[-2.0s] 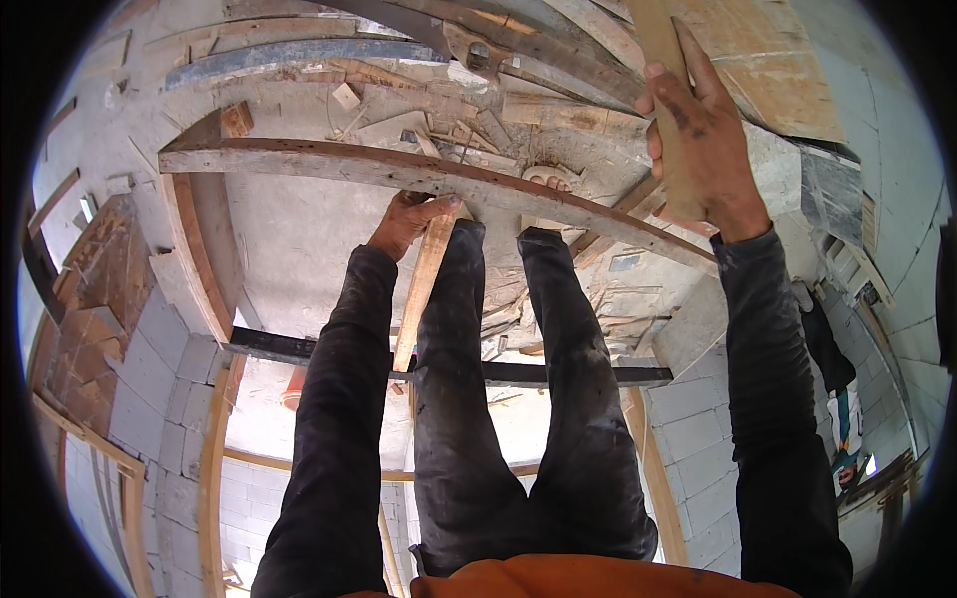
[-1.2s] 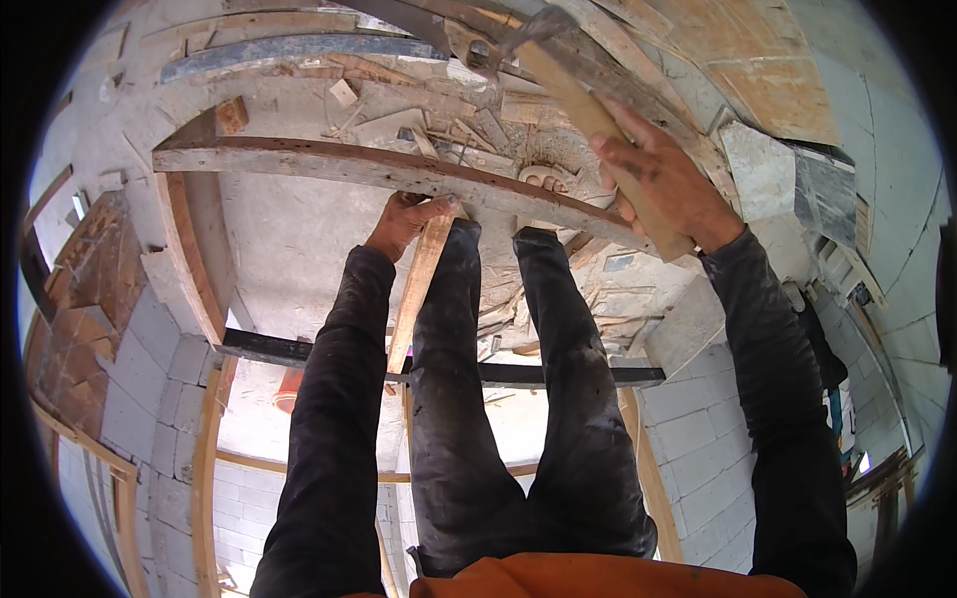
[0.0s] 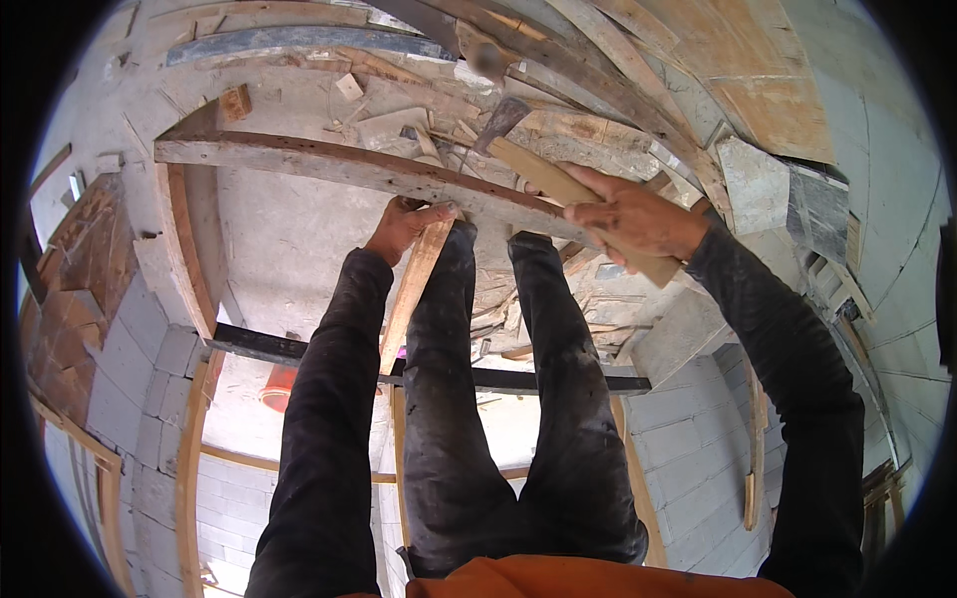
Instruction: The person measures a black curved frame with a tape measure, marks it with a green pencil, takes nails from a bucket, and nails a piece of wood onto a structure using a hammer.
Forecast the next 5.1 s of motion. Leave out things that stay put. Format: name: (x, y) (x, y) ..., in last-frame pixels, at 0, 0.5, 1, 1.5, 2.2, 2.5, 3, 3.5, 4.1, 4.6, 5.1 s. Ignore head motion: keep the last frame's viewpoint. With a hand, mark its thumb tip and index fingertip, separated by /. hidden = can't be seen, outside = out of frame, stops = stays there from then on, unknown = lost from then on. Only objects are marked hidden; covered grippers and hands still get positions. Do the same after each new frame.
hatchet with wooden handle: (556, 182) (563, 186) (560, 163) (565, 140) (644, 40) (584, 118) (586, 81) (572, 152) (515, 189) (612, 74) (581, 93)
right hand: (568, 182)/(565, 130) (578, 202)/(570, 161) (570, 181)/(562, 134) (584, 165)/(582, 124) (595, 71)/(602, 50) (599, 147)/(598, 113) (596, 106)/(595, 79) (579, 189)/(580, 145) (528, 218)/(526, 182) (583, 90)/(592, 70) (571, 116)/(583, 87)

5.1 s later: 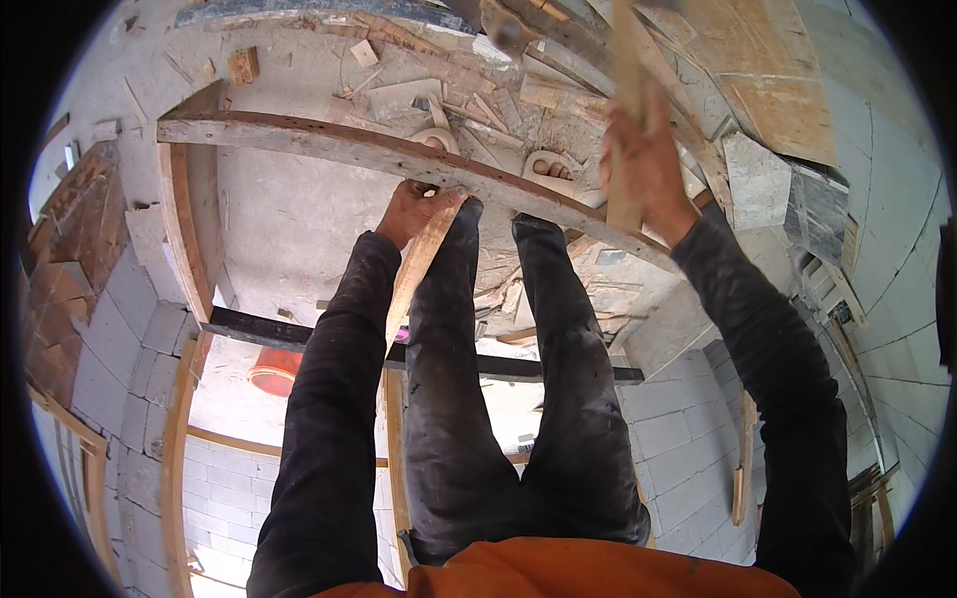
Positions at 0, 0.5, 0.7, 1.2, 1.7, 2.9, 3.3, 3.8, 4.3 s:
hatchet with wooden handle: (627, 90) (638, 85) (580, 127) (577, 111) (597, 87) (645, 309) (685, 347) (710, 311) (732, 273)
left hand: (460, 194)/(454, 181) (461, 198)/(451, 177) (458, 196)/(451, 178) (460, 196)/(448, 176) (457, 198)/(446, 176) (255, 246)/(264, 225) (520, 480)/(511, 452) (263, 544)/(267, 510) (436, 482)/(440, 466)
right hand: (618, 113)/(625, 83) (639, 79)/(650, 51) (600, 161)/(597, 112) (600, 149)/(597, 114) (607, 136)/(611, 96) (634, 362)/(637, 335) (666, 379)/(660, 363) (697, 342)/(694, 313) (736, 319)/(736, 306)

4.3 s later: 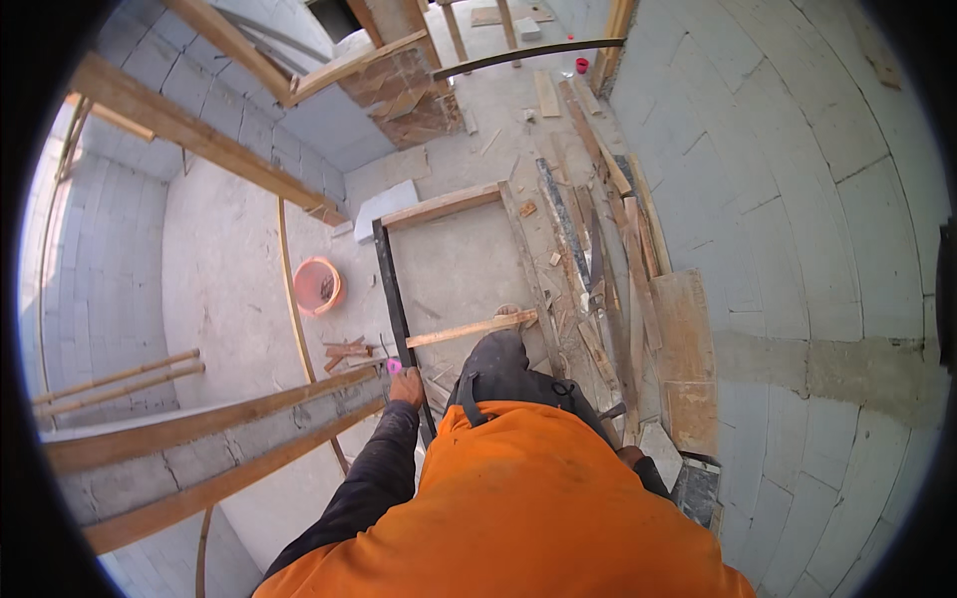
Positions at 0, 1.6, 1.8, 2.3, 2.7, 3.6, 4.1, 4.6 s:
hatchet with wooden handle: (618, 423) (390, 265) (366, 283) (413, 311) (418, 319) (428, 323) (423, 317) (405, 283)
left hand: (412, 373)/(415, 376) (430, 415)/(436, 418) (413, 363)/(421, 373) (438, 328)/(434, 346) (439, 330)/(434, 344) (418, 345)/(431, 342) (417, 343)/(431, 342) (428, 363)/(431, 364)
right hand: (610, 454)/(611, 456) (390, 260)/(406, 263) (365, 284)/(380, 282) (414, 302)/(409, 301) (417, 307)/(410, 311) (419, 324)/(438, 331) (422, 320)/(432, 311) (410, 279)/(414, 266)

